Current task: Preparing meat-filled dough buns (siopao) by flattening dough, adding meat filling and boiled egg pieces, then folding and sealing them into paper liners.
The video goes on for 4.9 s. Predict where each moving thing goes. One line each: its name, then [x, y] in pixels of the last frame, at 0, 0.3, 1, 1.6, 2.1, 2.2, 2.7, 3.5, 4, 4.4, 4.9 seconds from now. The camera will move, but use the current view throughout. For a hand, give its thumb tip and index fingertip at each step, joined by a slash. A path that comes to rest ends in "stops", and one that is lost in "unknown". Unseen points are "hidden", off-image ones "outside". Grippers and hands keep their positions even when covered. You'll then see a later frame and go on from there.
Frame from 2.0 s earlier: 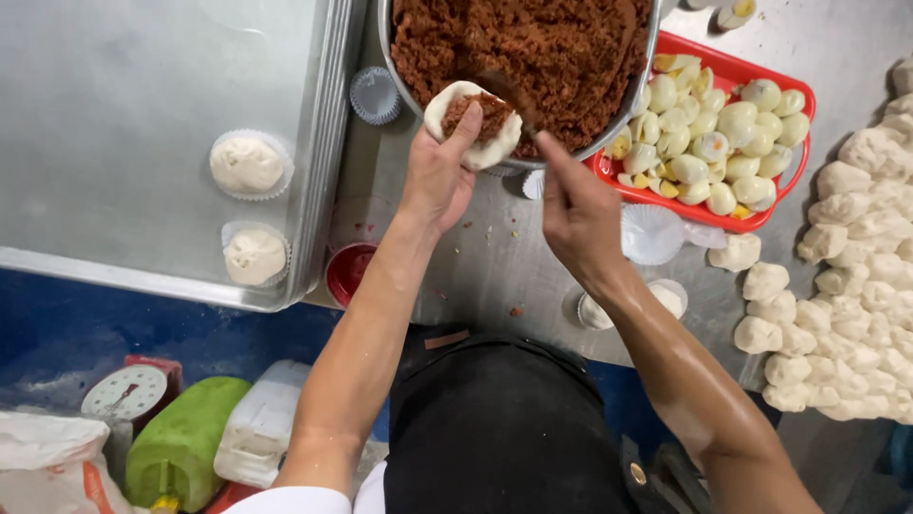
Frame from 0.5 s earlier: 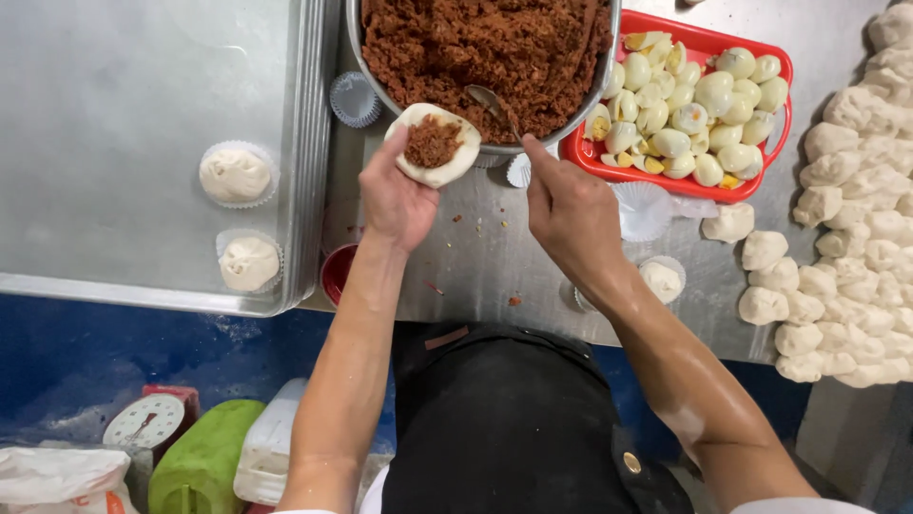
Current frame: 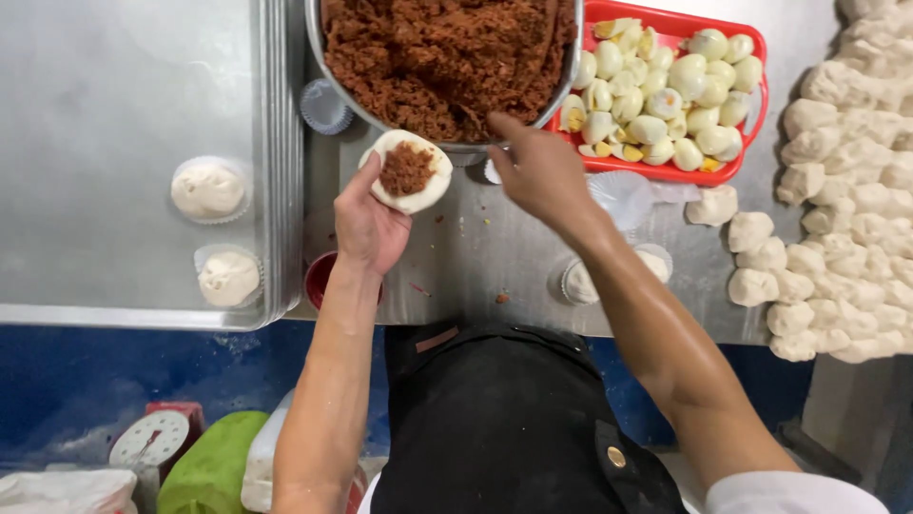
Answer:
metal spoon: [478, 121] [510, 169] stops
meat-filled dough bun: [407, 170] [433, 211] [464, 251] [466, 271] [452, 280] [454, 281] [477, 280] [489, 293] [488, 269] [497, 281] [512, 297]
boiled egg wedge: hidden hidden [667, 99] [524, 254] [500, 264] [505, 261] [518, 254] [488, 288] [486, 273] [496, 287] hidden
boiled egg half: hidden hidden [668, 99] [522, 255] [486, 268] [487, 268] [498, 263] hidden hidden hidden hidden
left hand: [371, 154]/[398, 139] [417, 199]/[431, 186] [439, 236]/[456, 218] [447, 256]/[464, 247] [436, 268]/[450, 259] [441, 267]/[455, 259] [473, 266]/[484, 259] [492, 291]/[501, 265] [491, 279]/[485, 241] [502, 292]/[495, 254] [532, 300]/[533, 265]
right hand: [497, 148]/[494, 122] [612, 157]/[610, 162] [654, 101]/[672, 75] [514, 273]/[518, 231] [492, 276]/[496, 248] [501, 268]/[502, 255] [514, 264]/[513, 238] [518, 287]/[518, 273] [518, 298]/[527, 264] [529, 289]/[527, 266] [549, 305]/[547, 291]

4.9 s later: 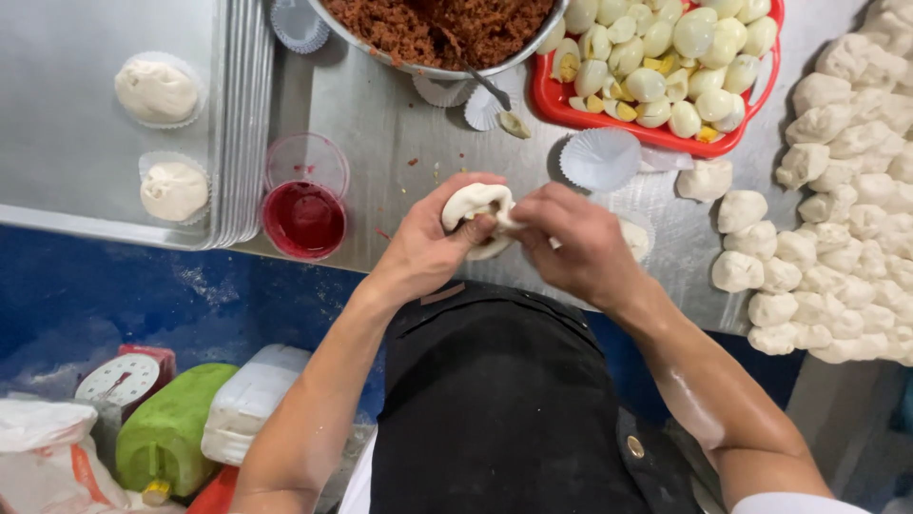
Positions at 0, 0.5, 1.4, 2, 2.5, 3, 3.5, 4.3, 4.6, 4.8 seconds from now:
meat-filled dough bun: [478, 217] [487, 232] [488, 190] [467, 215] [478, 221] [464, 197] [477, 204] [525, 230] [604, 157] [603, 158]
left hand: [497, 219]/[503, 187] [484, 229]/[510, 193] [480, 208]/[472, 159] [443, 240]/[465, 172] [448, 204]/[497, 177] [416, 176]/[475, 163] [458, 185]/[477, 166] [509, 218]/[494, 190] [528, 185]/[522, 170] [535, 170]/[537, 166]
right hand: [517, 230]/[515, 212] [508, 240]/[507, 220] [497, 218]/[504, 193] [502, 232]/[500, 212] [503, 245]/[496, 220] [488, 212]/[504, 176] [497, 216]/[500, 198] [524, 256]/[526, 210] [604, 176]/[610, 143] [598, 178]/[611, 143]

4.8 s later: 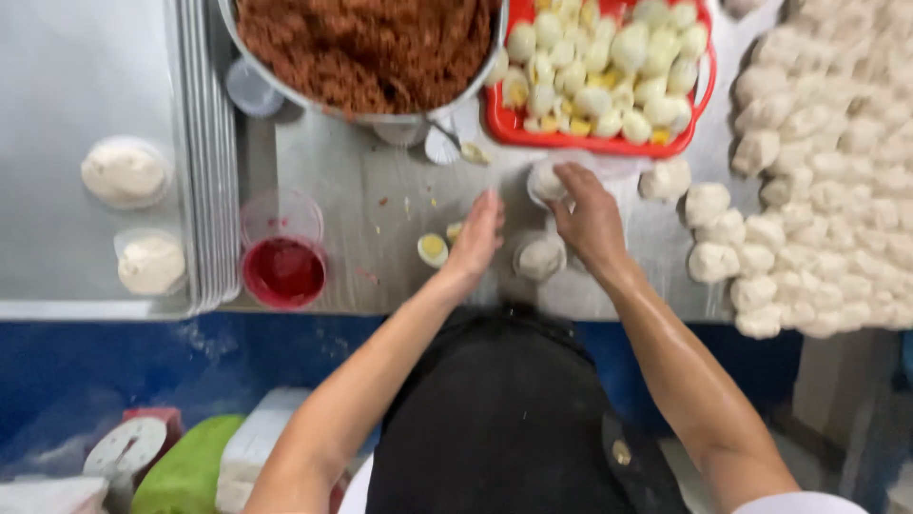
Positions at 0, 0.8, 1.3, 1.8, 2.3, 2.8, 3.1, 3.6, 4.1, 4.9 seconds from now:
metal spoon: [439, 128] [439, 128] [439, 128] [439, 128] [439, 128] [411, 124] [363, 62] [343, 95] [355, 95] [325, 43]
meat-filled dough bun: [551, 181] [514, 202] stops
white dough piece: [665, 178] [659, 165] [584, 212] [380, 328] [339, 288] [319, 243] [276, 189] [256, 119] [251, 110] [268, 82]
white paper liner: [548, 186] [515, 202] stops
left hand: [487, 201]/[494, 193] [378, 188]/[414, 182] [398, 211]/[448, 205] [343, 213]/[442, 155] [304, 178]/[390, 167] [312, 231]/[340, 222] [271, 181]/[284, 165] [257, 113]/[264, 98] [248, 105]/[261, 90] [252, 61]/[279, 52]
right hand: [550, 200]/[556, 166] [579, 189]/[598, 158] [608, 213]/[612, 193] [327, 262]/[319, 150] [339, 295]/[329, 246] [393, 139]/[410, 122] [379, 93]/[379, 85] [337, 95]/[336, 86] [357, 94]/[353, 91] [361, 90]/[349, 66]

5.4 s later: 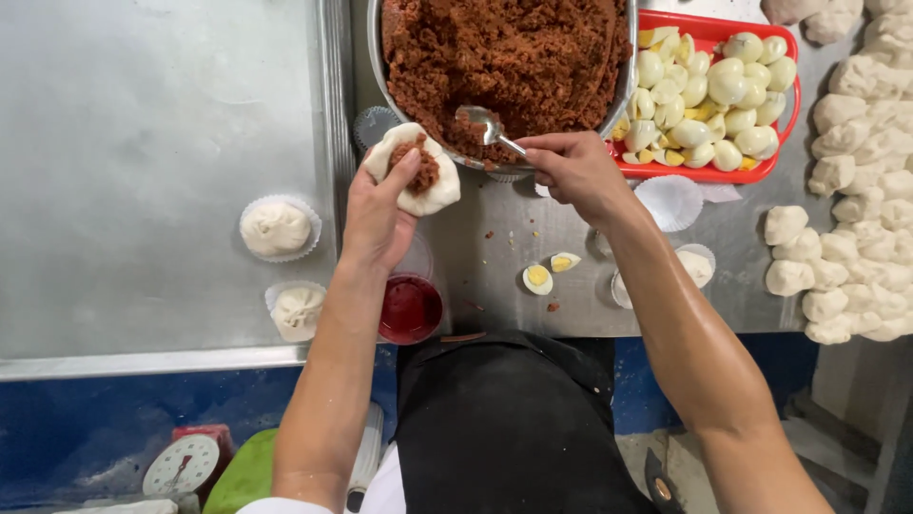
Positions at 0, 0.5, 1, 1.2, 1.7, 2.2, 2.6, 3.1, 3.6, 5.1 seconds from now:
metal spoon: [491, 131] [468, 127] [493, 138] [485, 143] [545, 140] [585, 191] stops
white dough piece: [414, 168] [453, 137] [447, 157] [449, 157] [462, 169] [468, 213] [505, 244] [529, 260] [541, 270] [559, 292]
boiled egg wedge: [565, 261] [565, 261] [565, 261] [565, 261] [565, 261] [565, 261] [564, 265] [530, 250] [526, 258] hidden
left hand: [411, 154]/[412, 134] [419, 122]/[446, 101] [456, 146]/[454, 125] [458, 147]/[454, 123] [445, 150]/[465, 132] [467, 207]/[475, 180] [515, 242]/[513, 220] [541, 266]/[543, 234] [548, 276]/[552, 236] [569, 295]/[587, 260]
right hand: [527, 152]/[513, 146] [510, 193]/[500, 156] [534, 198]/[527, 164] [535, 205]/[525, 170] [567, 168]/[557, 154] [599, 243]/[590, 228] [567, 278]/[578, 263] [555, 286]/[556, 263] [571, 271]/[569, 258] [585, 299]/[593, 279]

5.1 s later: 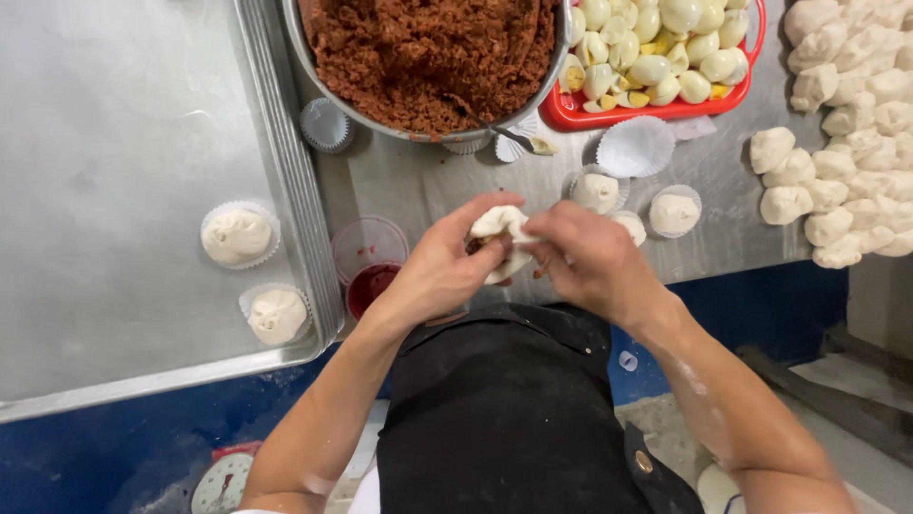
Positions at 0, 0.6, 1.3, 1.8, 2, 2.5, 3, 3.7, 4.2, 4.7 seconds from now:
white dough piece: [501, 241] [504, 248] [496, 222] [501, 203] [489, 228] [506, 229] [502, 231] [482, 226] [497, 244] [526, 258]
left hand: [509, 241]/[524, 204] [499, 259]/[529, 214] [490, 226]/[502, 182] [471, 207]/[488, 174] [427, 243]/[477, 179] [473, 230]/[510, 200] [484, 214]/[516, 203] [456, 181]/[492, 192] [491, 198]/[487, 227] [515, 202]/[511, 206]
right hand: [531, 244]/[533, 221] [519, 258]/[519, 233] [508, 239]/[518, 220] [510, 225]/[523, 189] [529, 237]/[530, 226] [525, 249]/[528, 228] [513, 249]/[520, 217] [501, 243]/[500, 226] [510, 260]/[506, 243] [511, 277]/[517, 222]

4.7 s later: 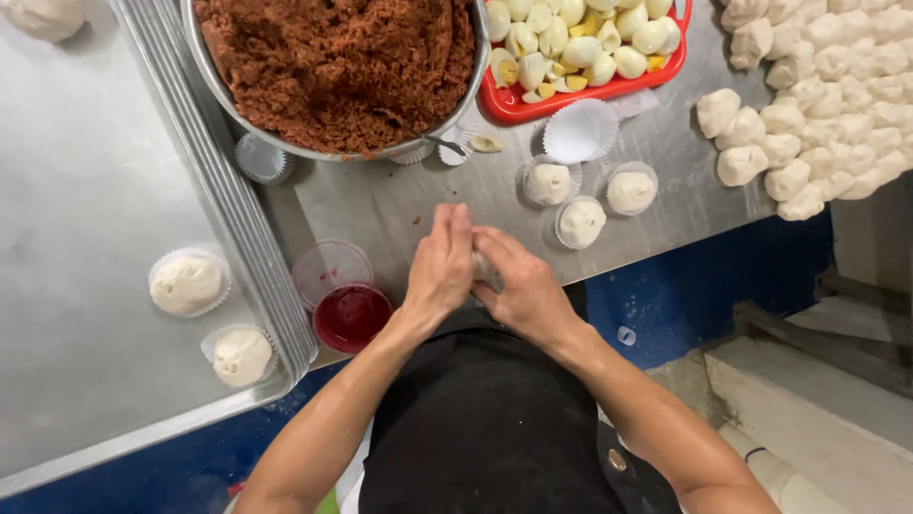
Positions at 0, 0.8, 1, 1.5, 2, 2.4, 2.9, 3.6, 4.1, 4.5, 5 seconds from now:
meat-filled dough bun: [548, 181] [548, 181] [536, 172] [487, 219] [135, 183] [148, 216] [143, 189] stops
white dough piece: [481, 266] [608, 145] [620, 180] [592, 118] [149, 68] [73, 144] [93, 101] stops
white dough piece: [718, 111] [718, 111] [718, 111] [718, 111] [718, 111] [718, 111] [718, 111] [651, 137] [488, 253] [413, 248] [425, 286]
white paper liner: [548, 183] [548, 183] [539, 175] [488, 221] [135, 186] [135, 219] [135, 191] stops
white paper liner: [581, 130] [606, 147] [618, 184] [586, 125] [127, 87] [70, 149] [80, 132] [94, 109] stops
left hand: [460, 212]/[463, 214] [541, 212]/[536, 184] [557, 198]/[555, 164] [465, 210]/[482, 199] [170, 192]/[109, 172] [172, 220]/[121, 200] [156, 180]/[93, 170] [273, 182]/[263, 149] [399, 176]/[474, 122] [409, 174]/[433, 110] [431, 274]/[449, 261]
right hand: [472, 286]/[465, 232] [591, 162]/[614, 133] [625, 189]/[632, 169] [621, 128]/[612, 121] [82, 75]/[71, 37] [102, 178]/[14, 115] [594, 189]/[583, 165] [658, 138]/[672, 138] [469, 238]/[462, 149] [392, 248]/[419, 104] [435, 264]/[431, 234]

